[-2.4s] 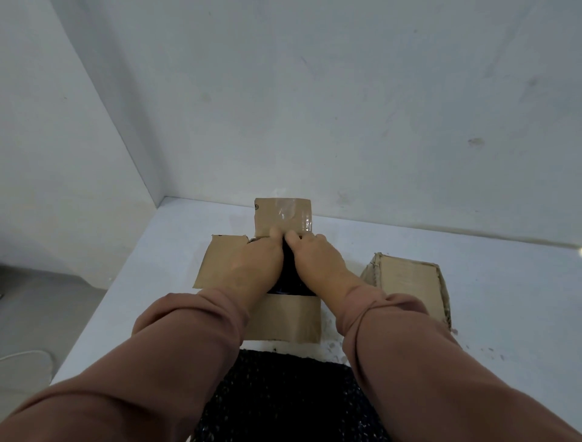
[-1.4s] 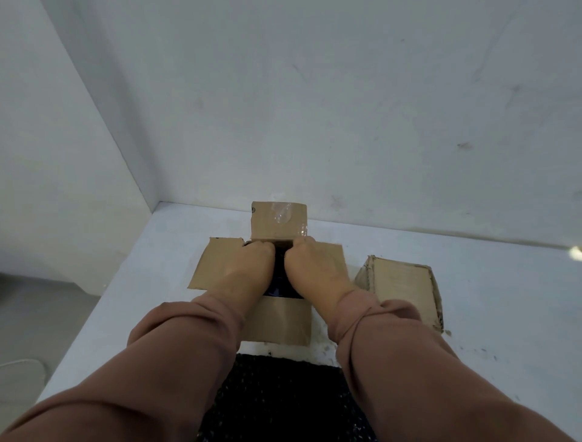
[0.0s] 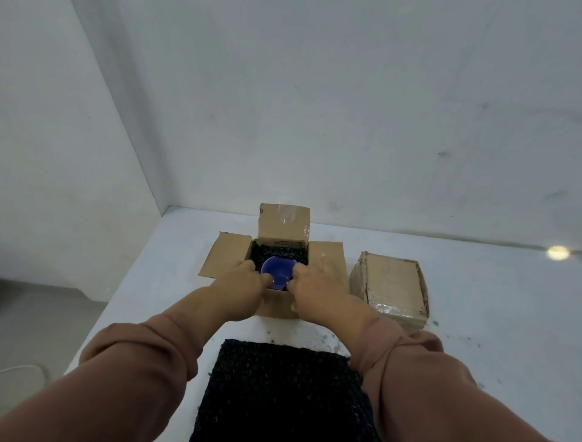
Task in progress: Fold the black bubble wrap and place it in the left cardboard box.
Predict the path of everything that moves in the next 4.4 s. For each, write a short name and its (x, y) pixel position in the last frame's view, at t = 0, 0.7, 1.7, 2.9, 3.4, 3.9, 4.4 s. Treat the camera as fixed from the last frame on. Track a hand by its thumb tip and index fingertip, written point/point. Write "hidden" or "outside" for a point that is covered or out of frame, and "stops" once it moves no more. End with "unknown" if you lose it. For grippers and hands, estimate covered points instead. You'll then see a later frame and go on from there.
black bubble wrap sheet: (284, 396) (284, 396) (328, 400) (331, 294) (343, 279) (323, 283) (313, 298)
left hand: (257, 289)/(269, 283) (256, 298)/(268, 282) (328, 402)/(326, 355) (297, 240)/(288, 250) (318, 241)/(315, 243) (310, 287)/(307, 265) (286, 289)/(300, 281)
right hand: (295, 296)/(289, 286) (294, 302)/(292, 286) (362, 420)/(362, 377) (376, 273)/(376, 275) (396, 248)/(419, 268) (360, 255)/(375, 234) (361, 288)/(351, 280)

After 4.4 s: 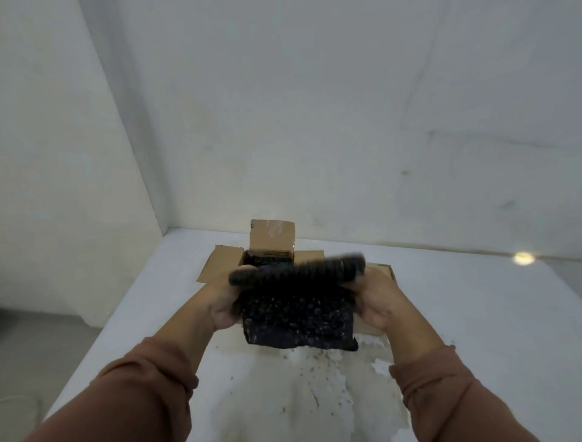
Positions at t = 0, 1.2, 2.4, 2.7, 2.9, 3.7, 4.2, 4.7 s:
black bubble wrap sheet: (298, 301) (268, 263) (271, 264) (265, 269) (266, 268) (269, 272) stops
left hand: (270, 283)/(281, 276) (246, 268)/(249, 251) (260, 277)/(264, 264) (250, 280)/(249, 269) (251, 272)/(254, 259) (259, 276)/(262, 254) (255, 276)/(258, 263) (263, 285)/(255, 268)
right hand: (333, 282)/(323, 274) (286, 266)/(274, 250) (261, 277)/(263, 263) (273, 282)/(271, 259) (272, 274)/(272, 255) (269, 273)/(278, 264) (272, 285)/(278, 268) (280, 285)/(279, 262)

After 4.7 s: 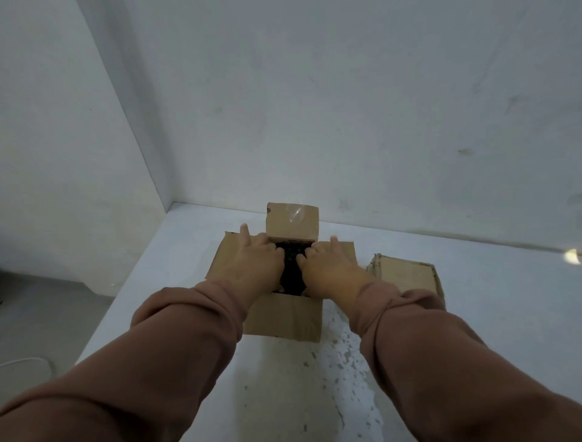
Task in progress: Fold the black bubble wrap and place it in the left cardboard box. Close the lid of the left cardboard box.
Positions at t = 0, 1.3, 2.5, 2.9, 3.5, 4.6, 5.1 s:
cardboard box with flaps: (286, 285) (290, 284) (290, 279) (291, 277) (290, 272) (291, 276) (295, 283)
left hand: (282, 282)/(272, 260) (242, 256)/(244, 242) (256, 282)/(259, 287) (253, 279)/(253, 287) (261, 265)/(256, 261) (260, 271)/(277, 260) (274, 300)/(287, 267)
right hand: (302, 283)/(300, 253) (349, 271)/(359, 247) (318, 294)/(318, 288) (312, 275)/(328, 282) (308, 234)/(326, 218) (304, 294)/(292, 269) (308, 315)/(299, 273)

